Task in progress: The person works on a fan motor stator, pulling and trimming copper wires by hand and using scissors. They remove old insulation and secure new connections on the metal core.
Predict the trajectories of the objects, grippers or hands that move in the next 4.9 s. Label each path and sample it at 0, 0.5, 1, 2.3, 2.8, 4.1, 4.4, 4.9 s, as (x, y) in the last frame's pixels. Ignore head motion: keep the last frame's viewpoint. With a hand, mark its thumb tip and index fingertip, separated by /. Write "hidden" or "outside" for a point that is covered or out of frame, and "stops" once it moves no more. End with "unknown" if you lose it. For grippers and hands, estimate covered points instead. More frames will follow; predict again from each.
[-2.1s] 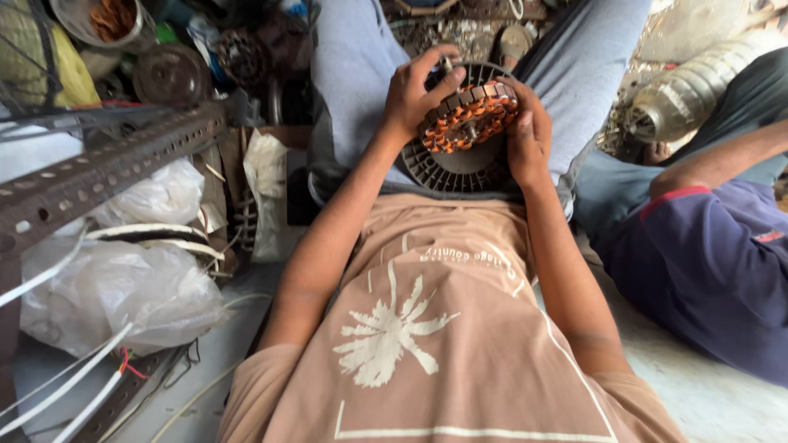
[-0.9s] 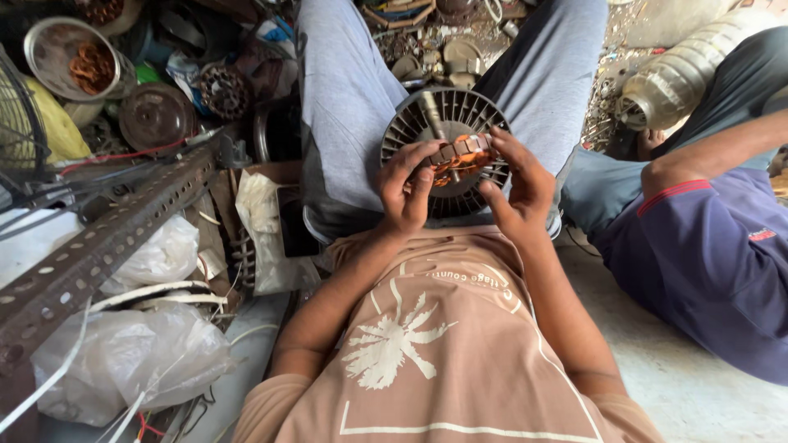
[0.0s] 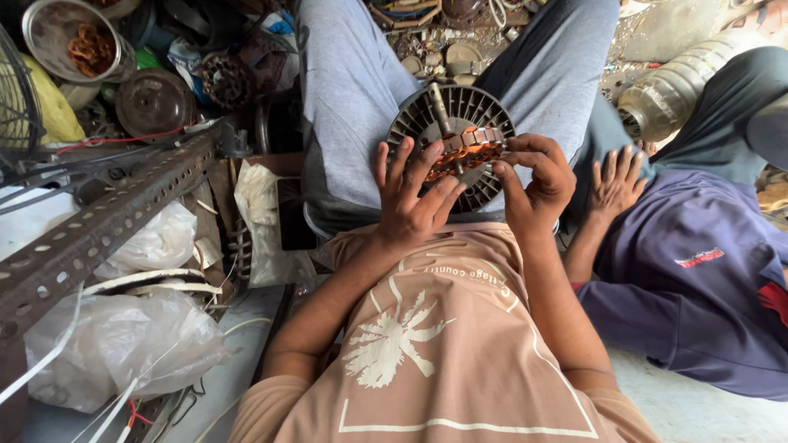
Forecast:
copper-wound motor stator with shaft: (461, 150) (460, 150) (467, 147) (460, 147) (464, 150) (473, 163) (475, 161) (484, 169)
left hand: (462, 186)/(451, 179) (431, 176)/(420, 172) (456, 156)/(442, 156) (460, 172)/(470, 159) (457, 178)/(465, 176) (465, 199)/(452, 140) (466, 193)/(453, 140) (483, 203)/(468, 144)
right hand: (493, 163)/(506, 159) (505, 164)/(516, 166) (484, 181)/(496, 184) (445, 149)/(450, 136) (487, 152)/(500, 145) (497, 191)/(499, 190) (479, 209)/(485, 203) (490, 199)/(497, 192)

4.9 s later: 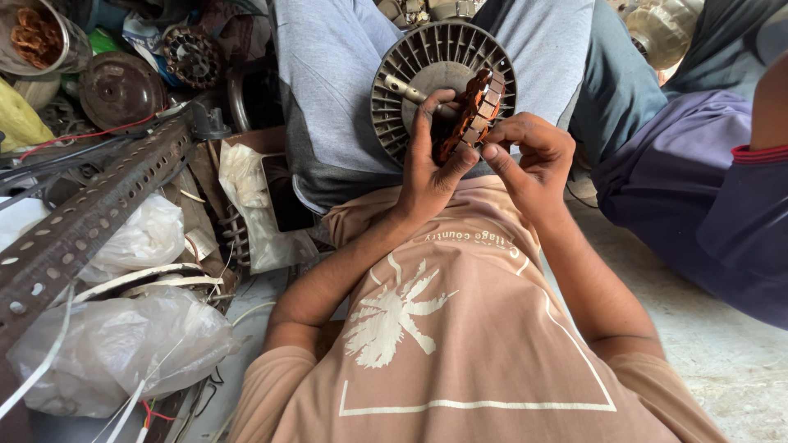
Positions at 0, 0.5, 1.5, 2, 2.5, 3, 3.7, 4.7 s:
right hand: (482, 149)/(490, 141) (506, 137)/(492, 149) (500, 153)/(507, 122) (486, 141)/(495, 130) (479, 144)/(493, 124) (501, 145)/(486, 138) (483, 159)/(496, 120) (483, 139)/(491, 136)

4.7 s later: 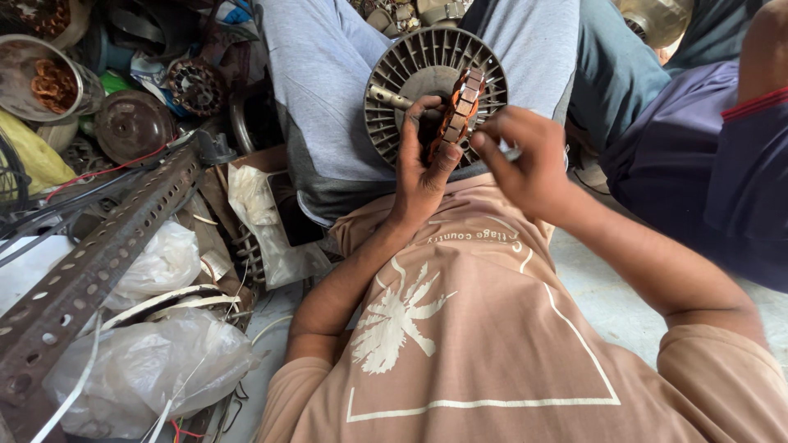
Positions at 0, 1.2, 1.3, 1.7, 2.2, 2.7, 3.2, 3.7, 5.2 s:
right hand: (473, 140)/(481, 136) (467, 148)/(480, 137) (472, 150)/(482, 136) (466, 152)/(472, 138) (479, 153)/(484, 123) (472, 158)/(470, 142) (473, 140)/(481, 130) (477, 173)/(503, 123) (472, 159)/(495, 116)

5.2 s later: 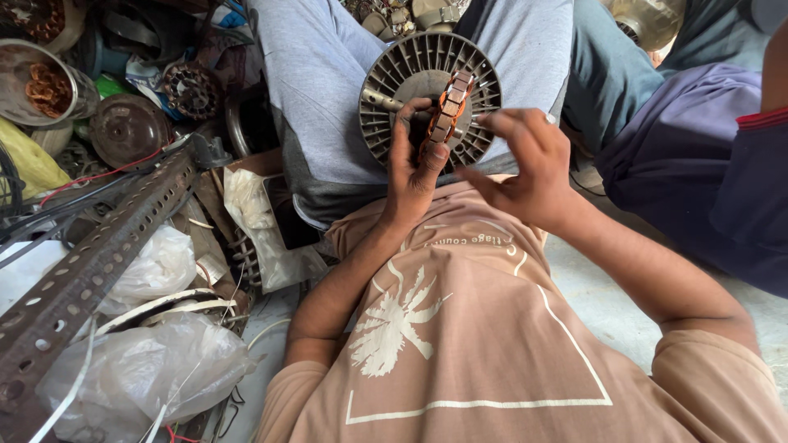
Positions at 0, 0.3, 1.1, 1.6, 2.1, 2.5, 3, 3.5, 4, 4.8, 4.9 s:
copper-wound motor stator with shaft: (448, 111) (448, 116) (437, 100) (436, 83) (446, 83) (454, 89) (452, 106) (450, 103) (446, 102) stops
orange-handled scissors: hidden hidden hidden hidden hidden (518, 78) (524, 109) (488, 95) (481, 92) (484, 173) (490, 175)
left hand: (444, 146)/(429, 102) (444, 148)/(429, 104) (432, 136)/(401, 88) (439, 113)/(446, 103) (453, 119)/(451, 108) (459, 123)/(454, 114) (455, 131)/(450, 122) stops
right hand: (464, 165)/(485, 123) (461, 151)/(466, 147) unknown

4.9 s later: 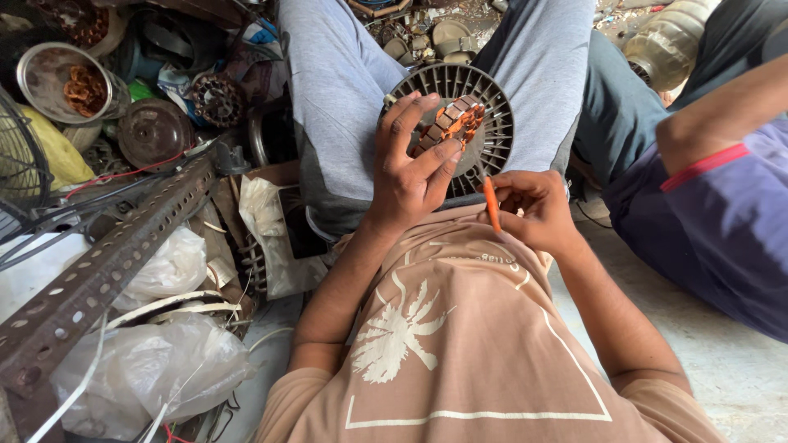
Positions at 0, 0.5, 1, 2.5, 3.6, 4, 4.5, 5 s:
orange-handled scissors: (490, 199) (495, 193) (512, 141) (491, 132) (485, 123) stops
left hand: (458, 154)/(457, 144) (458, 153)/(456, 143) (447, 184)/(447, 169) (428, 182)/(413, 157) (433, 179)/(400, 140) (434, 180)/(412, 159) (458, 174)/(441, 159) (454, 179)/(447, 169)
right hand: (485, 217)/(485, 189) (489, 207)/(488, 181) (510, 167)/(522, 152) (495, 152)/(516, 139) (473, 150)/(471, 141) (466, 140)/(469, 142) (468, 166)/(474, 167) (468, 162)/(475, 163)

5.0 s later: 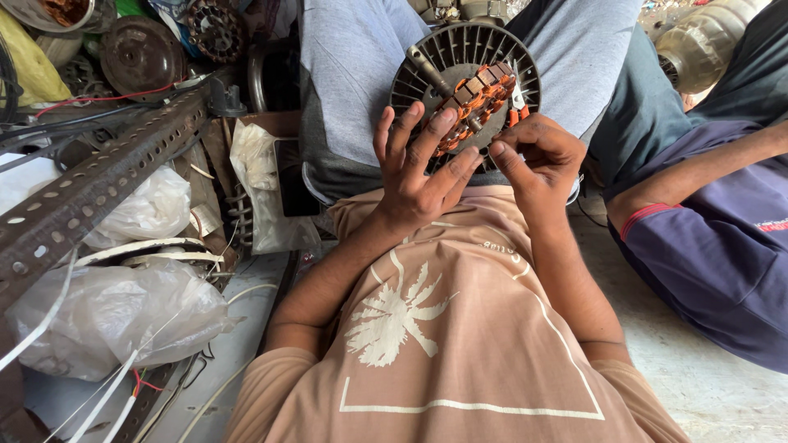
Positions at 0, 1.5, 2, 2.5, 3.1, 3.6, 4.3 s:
left hand: (476, 160)/(471, 148) (471, 176)/(457, 130) (464, 135)/(472, 126) (464, 141)/(456, 130) (473, 154)/(465, 124) (475, 145)/(478, 135) (469, 157)/(465, 146)
right hand: (495, 144)/(502, 146) (481, 170)/(489, 158) (493, 161)/(493, 155) (480, 138)/(479, 128) (492, 172)/(501, 165) (489, 124)/(498, 112) (499, 120)/(507, 114)

